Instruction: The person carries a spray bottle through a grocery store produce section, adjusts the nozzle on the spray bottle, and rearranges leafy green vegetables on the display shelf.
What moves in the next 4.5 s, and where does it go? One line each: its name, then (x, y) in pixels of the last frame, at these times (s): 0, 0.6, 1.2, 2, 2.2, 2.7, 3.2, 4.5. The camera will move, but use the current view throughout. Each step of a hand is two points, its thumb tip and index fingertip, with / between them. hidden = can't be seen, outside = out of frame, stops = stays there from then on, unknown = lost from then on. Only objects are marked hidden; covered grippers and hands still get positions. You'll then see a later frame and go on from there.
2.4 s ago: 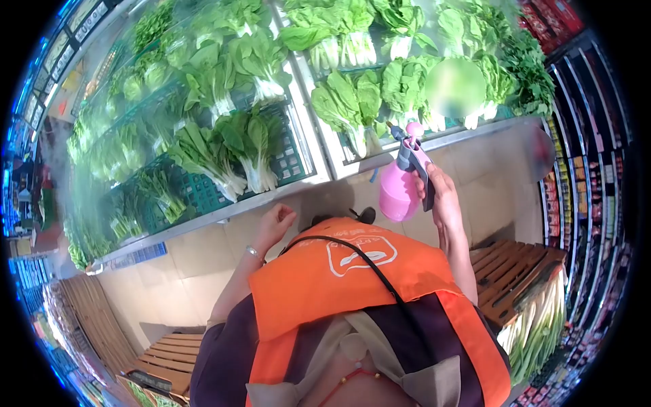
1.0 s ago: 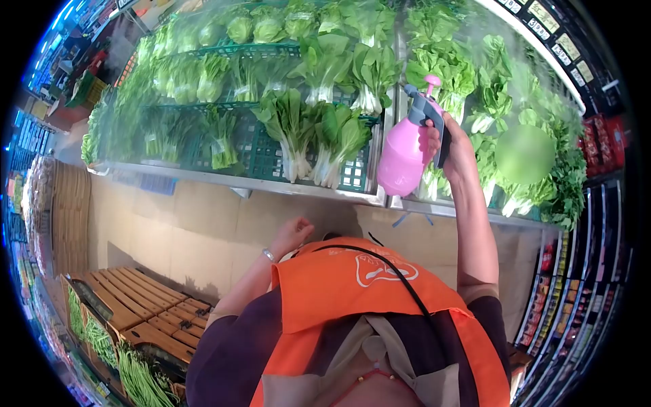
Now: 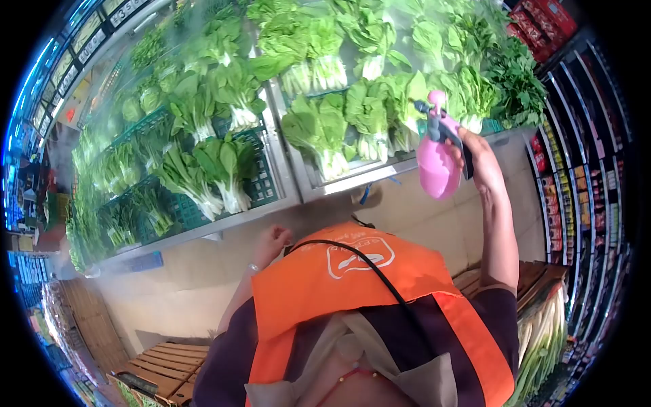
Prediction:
pink pump spray bottle: (437, 158) (460, 141) (435, 121) (313, 133) (296, 138) (444, 128) (513, 147) (499, 122)
left hand: (288, 231)/(287, 233) (358, 218)/(354, 218) (330, 218)/(328, 219) (302, 223)/(301, 225) (309, 216)/(307, 217) (310, 223)/(310, 225) (398, 190)/(394, 192) (395, 177)/(392, 180)
right hand: (463, 127)/(450, 142) (464, 100)/(460, 118) (424, 77)/(428, 94) (301, 78)/(310, 103) (279, 87)/(270, 110) (479, 110)/(463, 116) (533, 134)/(523, 138) (517, 103)/(509, 108)

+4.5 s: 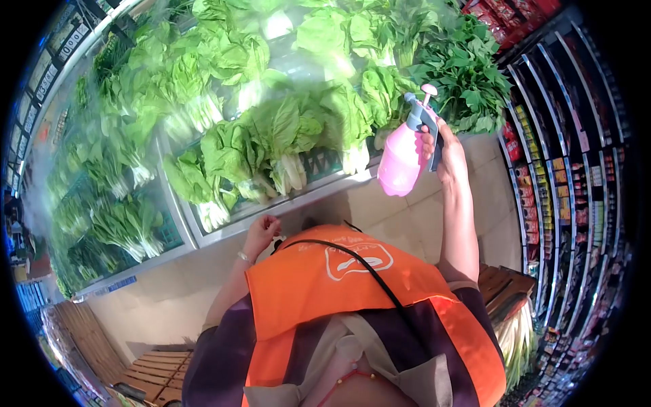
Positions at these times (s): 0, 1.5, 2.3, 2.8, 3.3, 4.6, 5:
pink pump spray bottle: (405, 153) (440, 147) (510, 136) (474, 134) (477, 168) (474, 169) (465, 138)
left hand: (278, 221)/(276, 224) (287, 213)/(286, 218) (471, 174)/(465, 170) (476, 141)/(467, 132) (468, 155)/(469, 164) (467, 185)/(461, 198) (464, 159)/(460, 167)
right hand: (440, 119)/(424, 129) (491, 142)/(473, 139) (533, 136)/(520, 138) (474, 155)/(479, 137) (475, 130)/(466, 113) (487, 149)/(481, 133) (497, 129)/(480, 113)

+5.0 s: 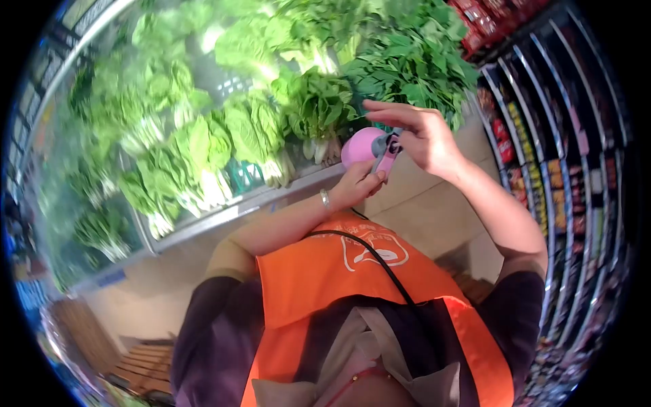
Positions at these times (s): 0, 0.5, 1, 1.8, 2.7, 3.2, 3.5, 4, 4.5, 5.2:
pink pump spray bottle: (370, 149) (355, 151) (364, 149) (370, 129) (380, 135) (380, 135) (388, 136) (412, 157) (468, 207) (518, 215)
left hand: (382, 173)/(381, 182) (393, 183)/(394, 179) (388, 181)/(387, 183) (378, 153)/(375, 166) (384, 161)/(381, 172) (382, 161)/(380, 171) (406, 164)/(406, 165) (345, 192)/(342, 192) (314, 215)/(310, 216) (391, 225)/(385, 224)
right hand: (408, 134)/(373, 114) (395, 150)/(364, 148) (418, 137)/(388, 138) (447, 114)/(443, 109) (416, 102)/(410, 103) (406, 152)/(402, 147) (399, 152)/(396, 159) (454, 164)/(431, 163) (489, 208)/(475, 214) (536, 210)/(524, 214)

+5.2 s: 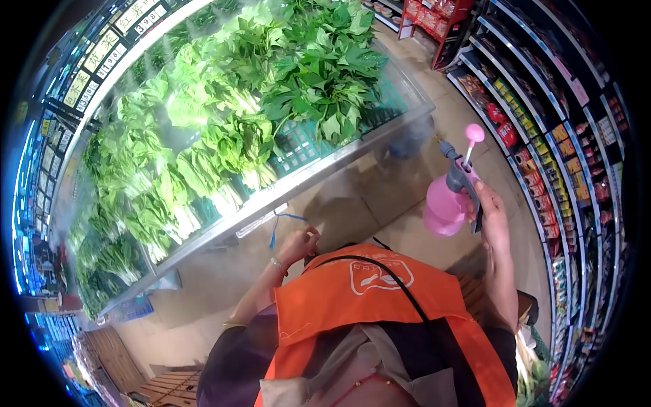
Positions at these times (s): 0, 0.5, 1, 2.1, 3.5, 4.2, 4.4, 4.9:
pink pump spray bottle: (451, 197) (452, 201) (472, 143) (472, 89) (402, 189) (288, 226) (259, 226) (186, 266)
left hand: (317, 236)/(316, 236) (333, 240)/(330, 239) (325, 237)/(323, 238) (344, 218)/(341, 217) (342, 322)/(344, 320) (290, 332)/(294, 331) (274, 324)/(278, 323) (277, 340)/(281, 339)
right hand: (477, 183)/(464, 195) (480, 185)/(467, 198) (490, 109)/(481, 128) (461, 57)/(470, 69) (397, 129)/(397, 152) (267, 176)/(274, 193) (239, 189)/(250, 204) (165, 242)/(174, 252)

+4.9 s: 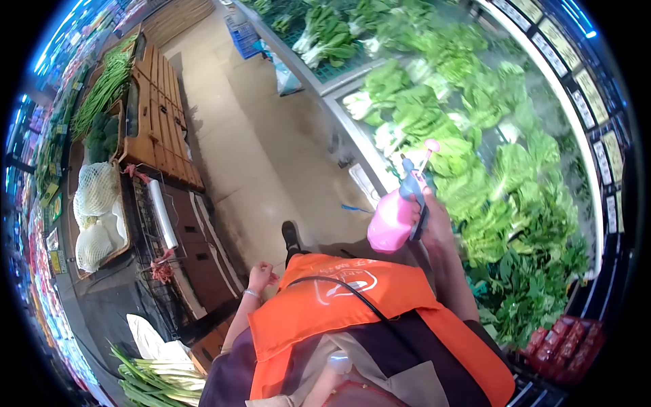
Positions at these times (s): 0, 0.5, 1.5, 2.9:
pink pump spray bottle: (397, 214) (296, 106) (261, 33) outside
left hand: (270, 265)/(271, 267) (200, 205)/(202, 207) (194, 122)/(195, 125) (178, 88)/(178, 90)
right hand: (429, 188)/(413, 197) (328, 74)/(316, 82) (278, 15)/(272, 23) outside

